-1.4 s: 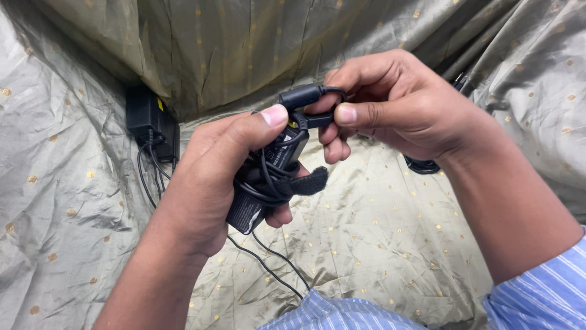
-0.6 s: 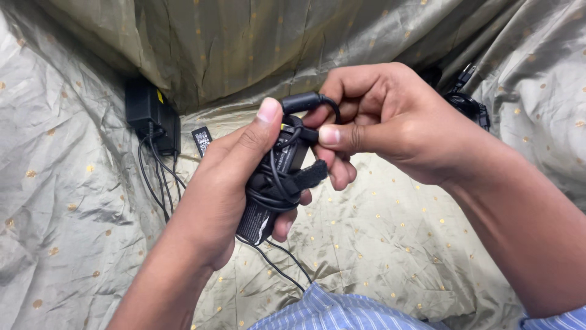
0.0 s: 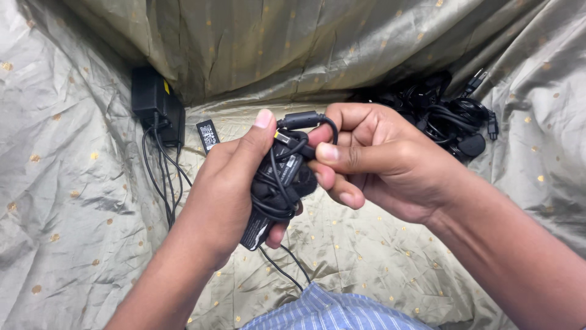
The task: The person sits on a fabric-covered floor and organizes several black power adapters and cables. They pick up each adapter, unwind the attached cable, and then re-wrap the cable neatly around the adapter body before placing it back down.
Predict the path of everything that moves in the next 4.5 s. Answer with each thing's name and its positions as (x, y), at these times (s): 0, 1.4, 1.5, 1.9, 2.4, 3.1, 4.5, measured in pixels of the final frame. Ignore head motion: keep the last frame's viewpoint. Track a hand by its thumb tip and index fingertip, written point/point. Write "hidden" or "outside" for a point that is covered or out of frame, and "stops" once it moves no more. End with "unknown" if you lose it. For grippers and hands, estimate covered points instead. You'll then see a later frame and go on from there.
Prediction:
black power adapter with yellow-tipped cable: (275, 188) (307, 176) (308, 176) (302, 177) (278, 131) (260, 137) (245, 143)
left hand: (259, 115)/(302, 178) (326, 156)/(301, 186) (331, 156)/(302, 180) (329, 173)/(288, 180) (324, 142)/(310, 78) (273, 124)/(261, 107) (270, 126)/(243, 100)
right hand: (324, 151)/(317, 144) (350, 164)/(368, 195) (347, 164)/(366, 196) (326, 184)/(317, 200) (295, 111)/(305, 146) (293, 143)/(308, 167) (299, 113)/(295, 107)

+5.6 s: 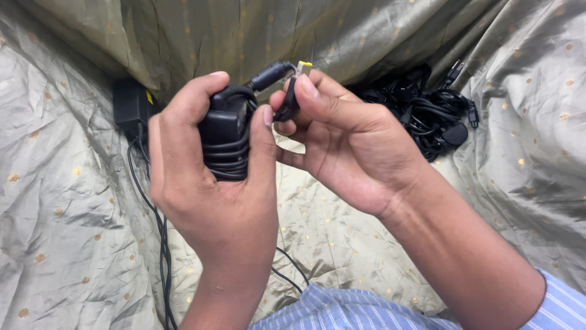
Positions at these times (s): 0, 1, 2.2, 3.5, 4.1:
black power adapter with yellow-tipped cable: (227, 136) (304, 234) (310, 235) (287, 229) (298, 219)
left hand: (263, 112)/(223, 88) (301, 207)/(305, 204) (290, 205)/(291, 206) (283, 195)/(279, 191) (284, 184)/(279, 181)
right hand: (310, 82)/(290, 87) (301, 208)/(305, 199) (296, 210)/(302, 205) (293, 207)/(287, 199) (293, 206)/(295, 191)

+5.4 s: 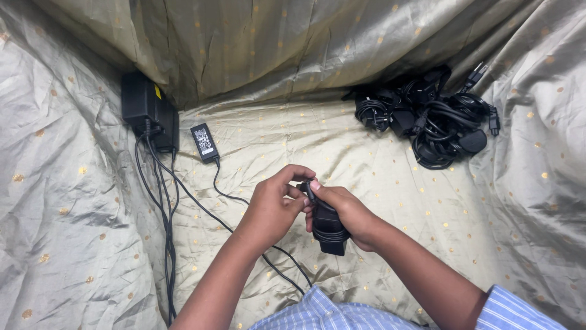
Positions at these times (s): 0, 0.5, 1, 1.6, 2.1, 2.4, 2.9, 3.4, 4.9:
black power adapter with yellow-tipped cable: (329, 225) (324, 232) (332, 237) (324, 243) (327, 244) (325, 228) (337, 230) (372, 177) (388, 96)
black power adapter with white label: (204, 143) (204, 143) (204, 143) (204, 143) (204, 143) (204, 143) (204, 143) (204, 143) (258, 140)
left hand: (301, 200)/(310, 179) (298, 207)/(295, 186) (301, 208)/(293, 198) (289, 208)/(295, 203) (287, 212)/(291, 204) (289, 196)/(288, 191) (301, 196)/(311, 188) (315, 183)/(312, 168) (251, 131)/(257, 121)
right hand: (313, 179)/(304, 208) (302, 209)/(299, 194) (306, 220)/(301, 208) (296, 213)/(297, 205) (304, 217)/(293, 208) (303, 209)/(300, 184) (313, 204)/(324, 197) (361, 156)/(353, 159) (275, 176)/(274, 148)

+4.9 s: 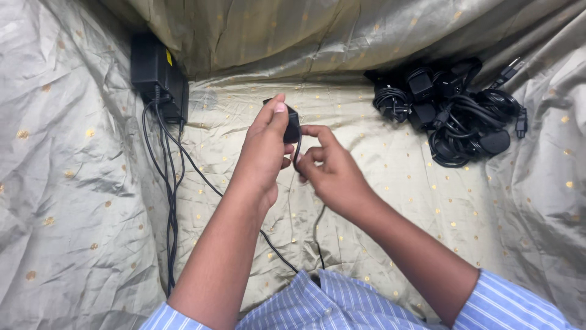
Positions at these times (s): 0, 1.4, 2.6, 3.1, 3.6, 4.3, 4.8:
black power adapter with white label: (286, 122) (306, 112) (318, 169) (367, 242) (246, 135) (360, 216) (256, 179)
left hand: (281, 111)/(285, 101) (320, 113)/(299, 75) (337, 160)/(320, 124) (346, 234)/(358, 201) (255, 141)/(229, 120) (354, 230)/(338, 183) (260, 157)/(229, 140)
right hand: (300, 161)/(300, 131) (311, 128)/(290, 138) (344, 203)/(348, 210) (394, 151)/(397, 137) (310, 204)/(319, 223) (351, 139)/(345, 139) (334, 207)/(353, 203)

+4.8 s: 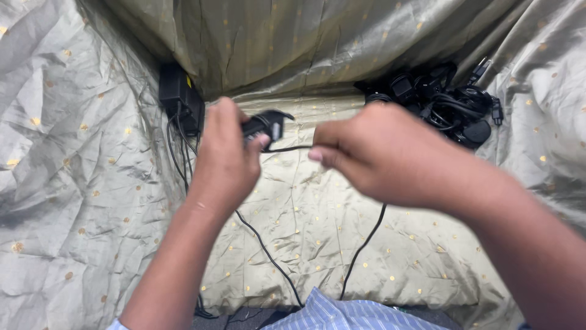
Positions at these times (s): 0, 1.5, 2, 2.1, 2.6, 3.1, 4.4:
black power adapter with white label: (259, 129) (274, 89) (317, 191) (339, 200) (318, 169) (250, 33) (321, 145)
left hand: (265, 132)/(241, 116) (239, 91)/(246, 100) (303, 179)/(298, 182) (321, 179)/(316, 185) (309, 140)/(301, 140) (199, 6)/(220, 36) (293, 109)/(330, 116)
right hand: (320, 160)/(338, 161) (299, 142)/(300, 166) (343, 137)/(348, 136) (337, 107)/(346, 114) (348, 80)/(351, 85) (291, 34)/(294, 52) (321, 132)/(323, 133)

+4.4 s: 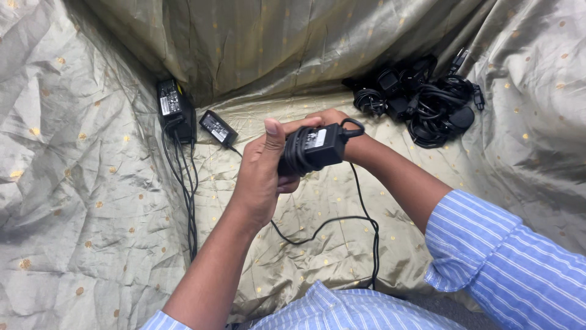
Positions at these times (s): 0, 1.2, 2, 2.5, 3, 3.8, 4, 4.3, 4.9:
black power adapter with white label: (307, 151) (210, 74) (233, 122) (341, 100) (309, 50) (243, 160) (316, 191) (275, 138) (332, 168)
left hand: (276, 119)/(312, 123) (181, 63)/(218, 79) (218, 106)/(233, 116) (335, 72)/(352, 84) (297, 22)/(314, 41) (241, 140)/(238, 154) (294, 163)/(294, 161) (240, 116)/(247, 124) (311, 134)/(315, 139)
right hand: (306, 140)/(308, 140) (395, 23)/(400, 29) (396, 149)/(404, 172) (388, 76)/(386, 98) (396, 82)/(404, 87) (309, 159)/(322, 162) (304, 101)/(313, 99) (289, 167)/(300, 181) (313, 118)/(321, 128)

